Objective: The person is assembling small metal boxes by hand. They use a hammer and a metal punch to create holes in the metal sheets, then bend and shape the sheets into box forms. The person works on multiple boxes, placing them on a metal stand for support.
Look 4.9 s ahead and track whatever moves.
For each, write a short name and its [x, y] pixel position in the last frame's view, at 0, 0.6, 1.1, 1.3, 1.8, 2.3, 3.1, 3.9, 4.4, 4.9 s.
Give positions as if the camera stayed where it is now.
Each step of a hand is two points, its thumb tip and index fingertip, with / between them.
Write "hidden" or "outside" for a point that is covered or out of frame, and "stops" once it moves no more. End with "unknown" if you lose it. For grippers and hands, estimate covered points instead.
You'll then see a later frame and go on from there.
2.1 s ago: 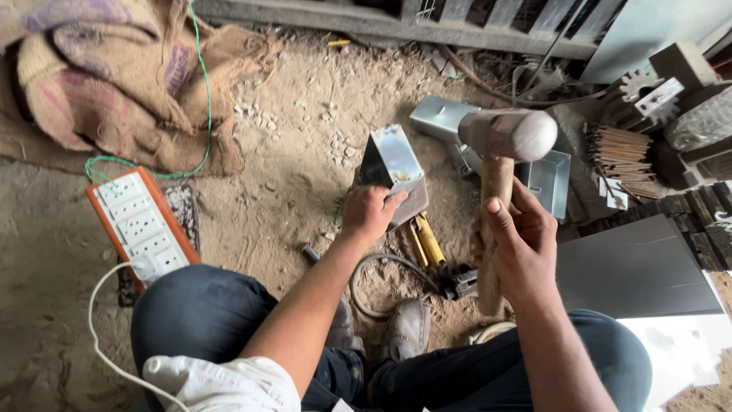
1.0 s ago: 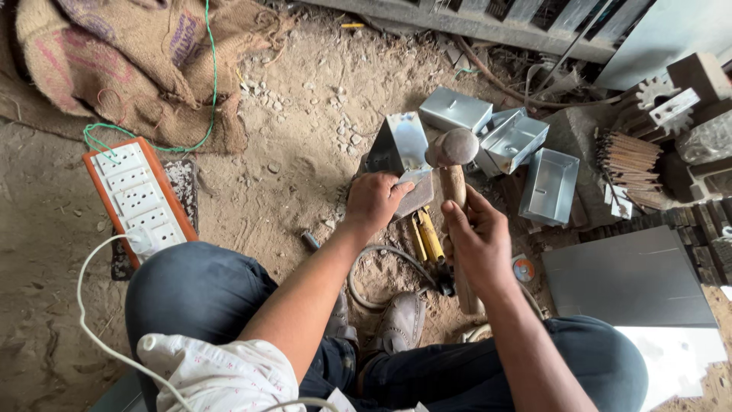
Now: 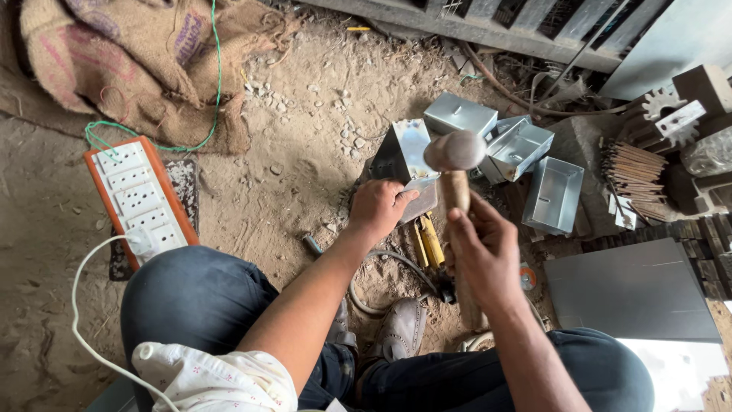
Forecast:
wooden-handled hammer: [457, 197] [460, 202] [463, 201] [453, 202] [454, 203] [459, 208] [491, 206] [491, 206] [496, 210] [488, 221]
small sheet-metal box: [405, 158] [402, 157] [403, 156] [402, 157] [401, 158] [404, 157] [419, 170] [388, 198] [380, 199] [393, 189]
left hand: [415, 192]/[401, 198] [415, 192]/[402, 199] [415, 193]/[405, 199] [417, 193]/[404, 199] [414, 194]/[399, 201] [414, 194]/[403, 201] [429, 181]/[409, 190] [406, 178]/[405, 175] [396, 220]/[412, 184] [401, 220]/[413, 163]
right hand: [452, 218]/[457, 190] [455, 223]/[460, 194] [454, 222]/[457, 195] [451, 224]/[455, 200] [454, 227]/[457, 200] [459, 232]/[460, 204] [482, 221]/[482, 206] [481, 215]/[481, 205] [484, 219]/[487, 204] [478, 222]/[468, 229]

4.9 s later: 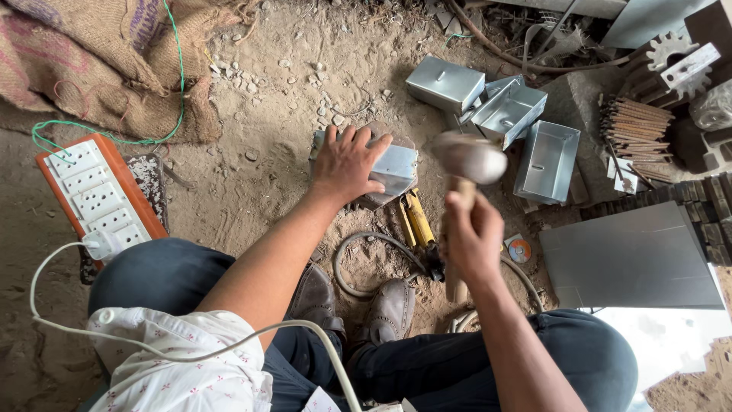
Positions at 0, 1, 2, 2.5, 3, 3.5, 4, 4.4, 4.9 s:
wooden-handled hammer: [463, 195] [435, 183] [427, 158] [422, 158] [420, 159] [420, 162] [429, 169] [439, 186] [435, 192]
small sheet-metal box: [366, 164] [366, 163] [355, 153] [355, 158] [360, 164] [367, 164] [362, 163] [355, 162] [357, 167]
left hand: [377, 197]/[386, 134] [371, 193]/[388, 138] [359, 173]/[379, 124] [365, 179]/[380, 130] [367, 186]/[384, 131] [369, 182]/[394, 136] [376, 187]/[387, 136] [365, 184]/[381, 142] [361, 189]/[381, 149]
right hand: [452, 196]/[443, 203] [432, 178]/[424, 196] [410, 160]/[430, 180] [407, 163]/[430, 183] [403, 162]/[430, 184] [404, 165]/[426, 195] [414, 169]/[425, 201] [431, 187]/[422, 210] [431, 189]/[424, 209]

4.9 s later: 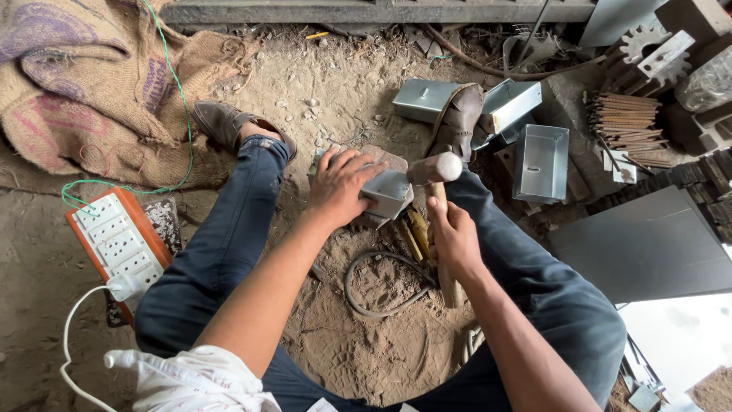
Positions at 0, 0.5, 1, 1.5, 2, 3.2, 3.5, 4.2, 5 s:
wooden-handled hammer: [437, 200] [432, 195] [438, 195] [433, 208] [435, 214] [432, 217] [433, 214] [435, 210] [436, 197]
right hand: [432, 198]/[429, 218] [426, 194]/[424, 214] [431, 192]/[429, 214] [428, 206]/[427, 227] [425, 215]/[425, 233] [425, 215]/[426, 235] [425, 215]/[426, 232] [427, 211]/[425, 224] [428, 196]/[424, 212]

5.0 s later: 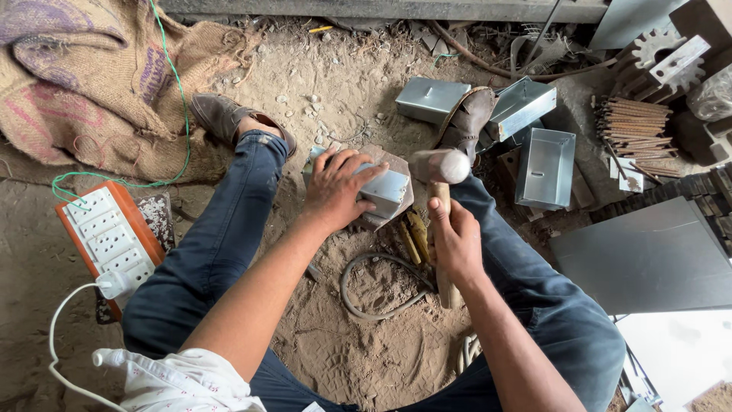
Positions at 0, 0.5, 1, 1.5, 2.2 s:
wooden-handled hammer: [440, 200] [440, 211] [451, 216] [451, 213] [452, 208]
left hand: [370, 209]/[383, 168] [370, 208]/[381, 167] [367, 185]/[348, 163] [348, 166]/[337, 164] [381, 153]/[374, 159]
right hand: [432, 199]/[427, 215] [434, 210]/[432, 231] [436, 217]/[440, 231] [434, 217]/[439, 229] [450, 207]/[440, 225]

